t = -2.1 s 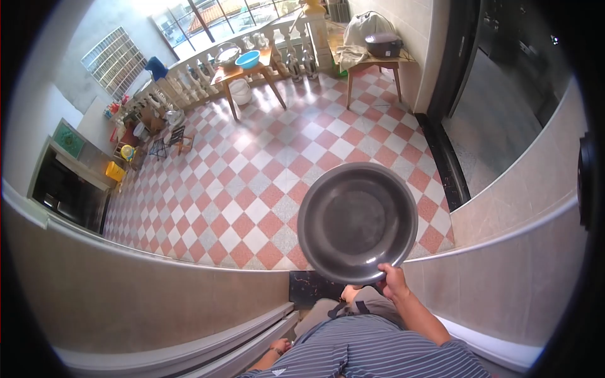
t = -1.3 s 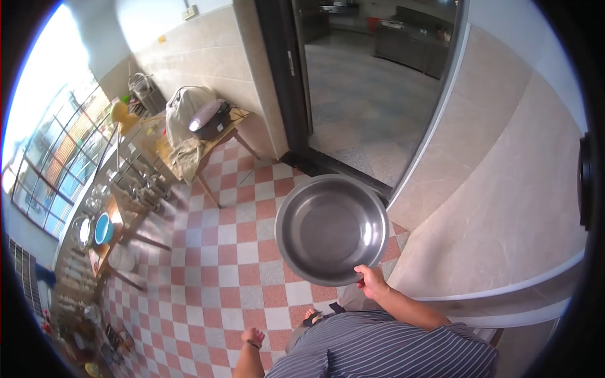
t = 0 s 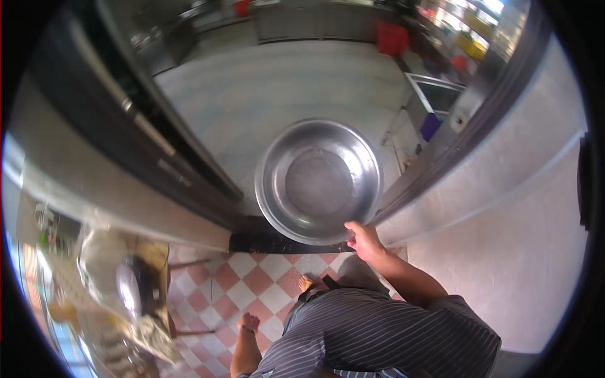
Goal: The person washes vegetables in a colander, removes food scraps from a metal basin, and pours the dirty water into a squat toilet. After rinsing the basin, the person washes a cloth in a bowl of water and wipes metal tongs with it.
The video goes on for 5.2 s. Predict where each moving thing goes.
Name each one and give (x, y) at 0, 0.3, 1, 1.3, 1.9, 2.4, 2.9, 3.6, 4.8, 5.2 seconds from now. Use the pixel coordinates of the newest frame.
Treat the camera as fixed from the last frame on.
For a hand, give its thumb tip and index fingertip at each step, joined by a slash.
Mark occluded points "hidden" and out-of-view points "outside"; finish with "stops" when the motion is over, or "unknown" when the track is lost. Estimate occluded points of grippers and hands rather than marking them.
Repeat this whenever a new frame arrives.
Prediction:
stainless steel basin: (319, 181) (339, 141) (373, 79) (386, 76) (414, 74) (417, 75) (417, 75) hidden hidden hidden
left hand: (246, 312)/(247, 312) (240, 238)/(243, 238) (261, 177)/(262, 180) (263, 134)/(264, 137) (298, 100)/(297, 103) (316, 76)/(314, 80) (347, 73)/(346, 77) (364, 126)/(361, 124) (366, 261)/(368, 259) (360, 323)/(361, 321)
right hand: (349, 223)/(349, 228) (355, 172)/(353, 178) (373, 91)/(371, 95) (381, 84)/(380, 86) (407, 74)/(405, 76) (411, 73)/(403, 78) (365, 128)/(365, 133) (267, 180)/(266, 181) (244, 250)/(243, 249) (233, 343)/(233, 342)

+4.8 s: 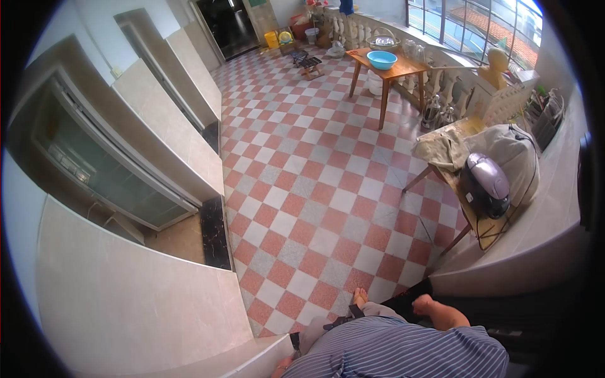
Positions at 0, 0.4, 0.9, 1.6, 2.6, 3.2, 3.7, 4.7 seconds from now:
purple cloth: hidden hidden hidden hidden (373, 43) (373, 43) (373, 43) (371, 26)
left hand: (293, 348)/(291, 347) (280, 289)/(279, 289) (247, 192)/(245, 192) (264, 149)/(265, 152) (266, 90)/(266, 92) (267, 72)/(267, 74) (282, 58)/(281, 60) (307, 51)/(307, 53)
right hand: (415, 311)/(417, 311) (388, 218)/(388, 219) (371, 236)/(370, 236) (333, 106)/(334, 107) (321, 73)/(323, 74) (320, 82)/(322, 84) (329, 64)/(330, 66) (374, 21)/(374, 21)

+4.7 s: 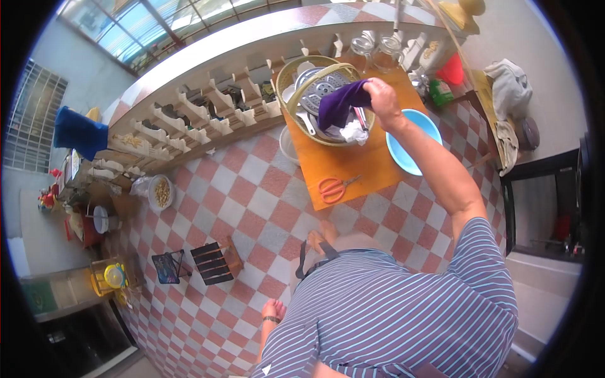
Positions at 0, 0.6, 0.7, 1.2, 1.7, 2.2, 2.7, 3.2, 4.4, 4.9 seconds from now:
purple cloth: (340, 104) (446, 135) (451, 129) (426, 135) (417, 139) (407, 147) (425, 125) (408, 142) (413, 143) (403, 148)
left hand: (274, 300)/(272, 298) (282, 241)/(278, 235) (299, 231)/(295, 225) (422, 139)/(414, 124) (415, 138)/(413, 131) (408, 140)/(402, 137) (432, 123)/(426, 121) (431, 144)/(417, 141) (406, 132)/(410, 134) (408, 140)/(393, 146)
right hand: (366, 86)/(360, 87) (465, 85)/(456, 84) (461, 91)/(454, 92) (431, 122)/(427, 126) (424, 132)/(422, 129) (412, 139)/(412, 137) (431, 127)/(428, 123) (418, 135)/(415, 131) (416, 121)/(417, 126) (412, 138)/(410, 133)

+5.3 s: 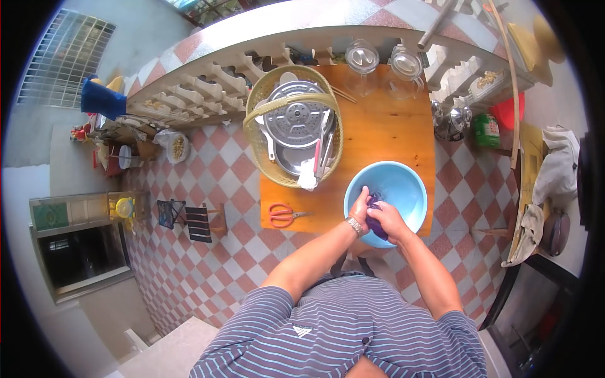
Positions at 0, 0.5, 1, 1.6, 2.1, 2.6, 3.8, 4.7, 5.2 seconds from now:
purple cloth: (375, 216) (374, 213) (382, 205) (374, 205) (380, 206) (385, 203) (389, 208) (385, 210) (395, 236)
left hand: (365, 186)/(377, 198) (370, 192)/(378, 197) (371, 197)/(370, 196) (369, 190)/(378, 199) (378, 192)/(388, 196) (377, 195)/(379, 195) (384, 208)/(393, 192) (387, 229)/(381, 206) (388, 232)/(403, 221)
right hand: (372, 210)/(366, 209) (374, 198)/(377, 199) (391, 186)/(398, 184) (374, 205)/(374, 203) (373, 205)/(377, 206) (395, 187)/(402, 188) (404, 205)/(399, 205) (383, 220)/(382, 207) (389, 237)/(388, 235)

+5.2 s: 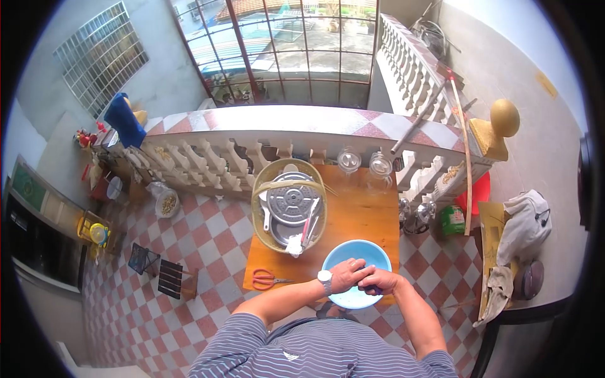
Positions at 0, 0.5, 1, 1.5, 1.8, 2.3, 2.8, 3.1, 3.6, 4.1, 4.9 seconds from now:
purple cloth: (365, 282) (358, 277) (359, 278) (364, 271) (368, 278) (383, 272) (364, 277) (359, 274) (361, 272) (371, 278) (386, 265)
left hand: (359, 279)/(371, 268) (354, 276)/(353, 274) (359, 283)/(355, 283) (364, 277)/(362, 272) (362, 261)/(362, 262) (380, 251)/(405, 245) (381, 241)/(385, 246) (367, 239)/(371, 244) (357, 242)/(354, 247) (366, 265)/(374, 252) (405, 230)/(414, 232)
right hand: (361, 283)/(359, 282) (359, 279)/(359, 278) (361, 277)/(363, 278) (367, 272)/(367, 264) (365, 275)/(361, 274) (397, 270)/(377, 276) (350, 279)/(354, 278) (350, 274)/(352, 274) (353, 272)/(363, 260) (368, 274)/(361, 281) (379, 269)/(375, 273)

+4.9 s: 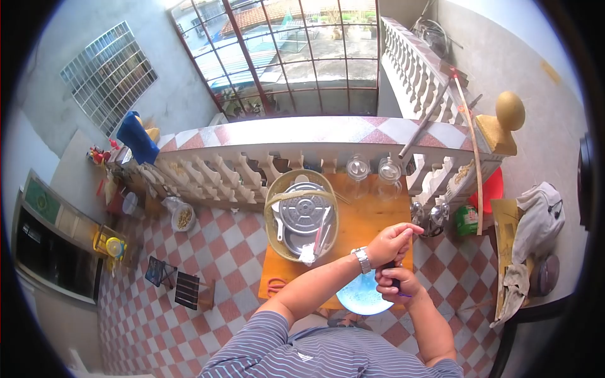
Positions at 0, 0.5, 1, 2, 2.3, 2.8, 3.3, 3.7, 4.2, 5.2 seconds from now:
purple cloth: (393, 269) (370, 270) (368, 273) (360, 287) (330, 300) (242, 338) (207, 340) (202, 345) (188, 352) (196, 347)
left hand: (411, 234)/(421, 235) (368, 242)/(371, 245) (360, 251)/(361, 258) (349, 289)/(357, 268) (320, 297)/(325, 285) (232, 328)/(237, 330) (200, 347)/(203, 341) (192, 350)/(193, 346) (194, 341)/(191, 334) (186, 337)/(193, 331)
right hand: (386, 273)/(382, 277) (366, 274)/(372, 271) (367, 277)/(371, 273) (376, 282)/(369, 285) (347, 290)/(347, 294) (251, 331)/(256, 336) (212, 327)/(210, 326) (189, 334)/(186, 326) (186, 355)/(182, 353) (184, 342)/(187, 346)

